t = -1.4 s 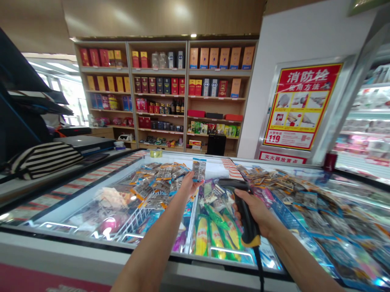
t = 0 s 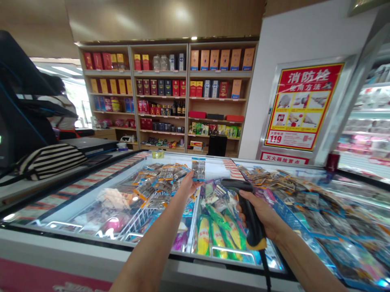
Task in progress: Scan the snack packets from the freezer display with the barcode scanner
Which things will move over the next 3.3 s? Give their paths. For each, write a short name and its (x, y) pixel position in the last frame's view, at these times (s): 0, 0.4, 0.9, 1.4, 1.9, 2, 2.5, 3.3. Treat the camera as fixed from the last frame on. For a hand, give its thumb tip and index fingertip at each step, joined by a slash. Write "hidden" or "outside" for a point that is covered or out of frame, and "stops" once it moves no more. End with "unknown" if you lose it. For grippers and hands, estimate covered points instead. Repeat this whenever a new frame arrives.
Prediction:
black and yellow barcode scanner: (248, 212) (252, 214) (247, 212) (245, 212) (254, 205) (253, 205) (248, 204) (202, 190)
clear snack packet with blue ends: (198, 170) (200, 169) (201, 169) (189, 170) (176, 171) (171, 172) hidden hidden
right hand: (239, 192)/(239, 201) (242, 193)/(240, 201) (237, 192)/(236, 201) (235, 193)/(234, 201) (245, 190)/(246, 198) (246, 191)/(246, 196) (243, 188)/(241, 195) (304, 237)/(312, 237)

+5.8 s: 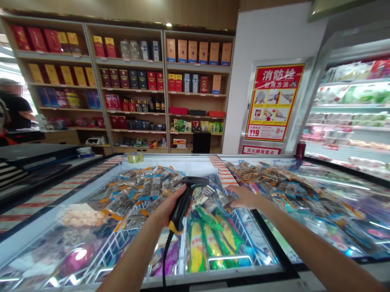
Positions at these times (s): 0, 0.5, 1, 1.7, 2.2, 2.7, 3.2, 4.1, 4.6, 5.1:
black and yellow barcode scanner: (183, 202) (192, 214) (200, 219) (196, 217) (196, 214) (195, 214) (202, 201) (199, 204) stops
left hand: (185, 186)/(191, 197) (198, 195)/(203, 210) (207, 202)/(207, 215) (201, 197)/(206, 212) (200, 195)/(207, 209) (199, 193)/(206, 206) (206, 187)/(212, 199) (211, 189)/(209, 203) stops

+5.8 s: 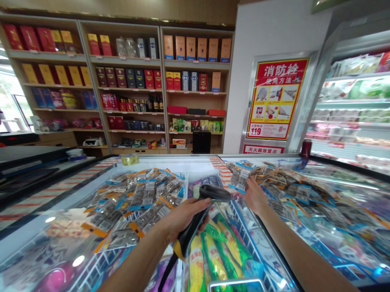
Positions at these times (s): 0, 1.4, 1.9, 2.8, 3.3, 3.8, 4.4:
black and yellow barcode scanner: (197, 217) (199, 219) (198, 219) (196, 218) (130, 214) (122, 229) (190, 224)
clear snack packet with blue ends: (241, 177) (245, 175) (245, 175) (241, 177) (218, 189) (179, 189) hidden
left hand: (210, 199)/(209, 214) (213, 201)/(210, 218) (212, 201)/(210, 216) (211, 198)/(208, 213) (141, 189)/(145, 204) (142, 204)/(143, 219) (205, 205)/(201, 221)
right hand: (245, 178)/(245, 173) (250, 176)/(249, 171) (249, 176)/(248, 171) (247, 179)/(244, 173) (221, 188)/(217, 183) (212, 180)/(211, 177) (274, 209)/(279, 207)

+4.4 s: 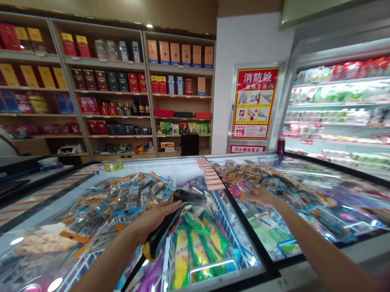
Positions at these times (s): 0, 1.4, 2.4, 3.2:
black and yellow barcode scanner: (170, 218) (169, 207) (228, 192) (222, 204)
clear snack packet with dark contents: hidden (208, 181) (193, 174) (169, 173)
left hand: (183, 201)/(181, 215) (175, 188)/(180, 200) (193, 180)/(191, 181) (167, 176)/(168, 175)
right hand: (249, 200)/(253, 198) (214, 189)/(206, 173) (225, 183)/(222, 191) (214, 194)/(215, 208)

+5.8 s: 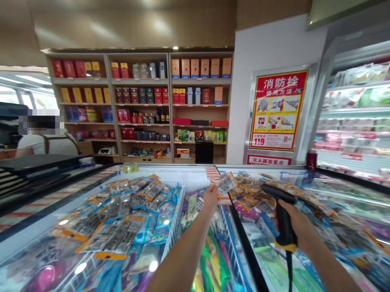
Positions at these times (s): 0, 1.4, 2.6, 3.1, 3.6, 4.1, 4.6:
black and yellow barcode scanner: (283, 214) (230, 230) (292, 219) (311, 227) (307, 227) (239, 232) (234, 234)
clear snack packet with orange ends: hidden hidden hidden hidden (250, 195) (195, 187) (189, 187)
right hand: (275, 202)/(275, 213) (223, 211)/(220, 219) (283, 204)/(287, 213) (300, 211)/(305, 220) (297, 212)/(299, 222) (231, 211)/(231, 228) (226, 212)/(227, 228)

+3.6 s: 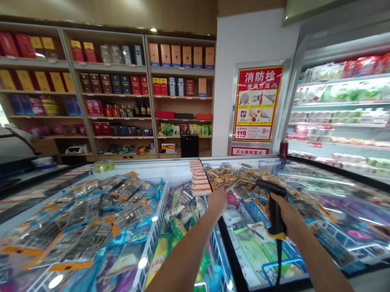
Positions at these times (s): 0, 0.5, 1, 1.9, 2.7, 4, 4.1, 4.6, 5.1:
black and yellow barcode scanner: (275, 208) (214, 221) (209, 224) (271, 199) (254, 205) (207, 203) (210, 199) (252, 175) (307, 170)
clear snack packet with orange ends: (229, 184) (174, 182) (168, 182) hidden hidden hidden hidden hidden hidden
clear snack packet with orange ends: hidden hidden hidden hidden (207, 176) (173, 176) (173, 174) (168, 176) hidden
left hand: (223, 192)/(225, 191) (172, 187)/(173, 186) (164, 187)/(166, 188) (195, 182)/(192, 173) (201, 181)/(203, 181) (166, 181)/(169, 180) (168, 180)/(170, 179) (161, 182)/(163, 181) unknown
right hand: (267, 195)/(268, 204) (208, 202)/(207, 218) (201, 203)/(202, 219) (263, 189)/(266, 197) (248, 191)/(248, 202) (199, 191)/(200, 203) (201, 187)/(202, 198) (240, 163)/(244, 178) (294, 164)/(302, 174)

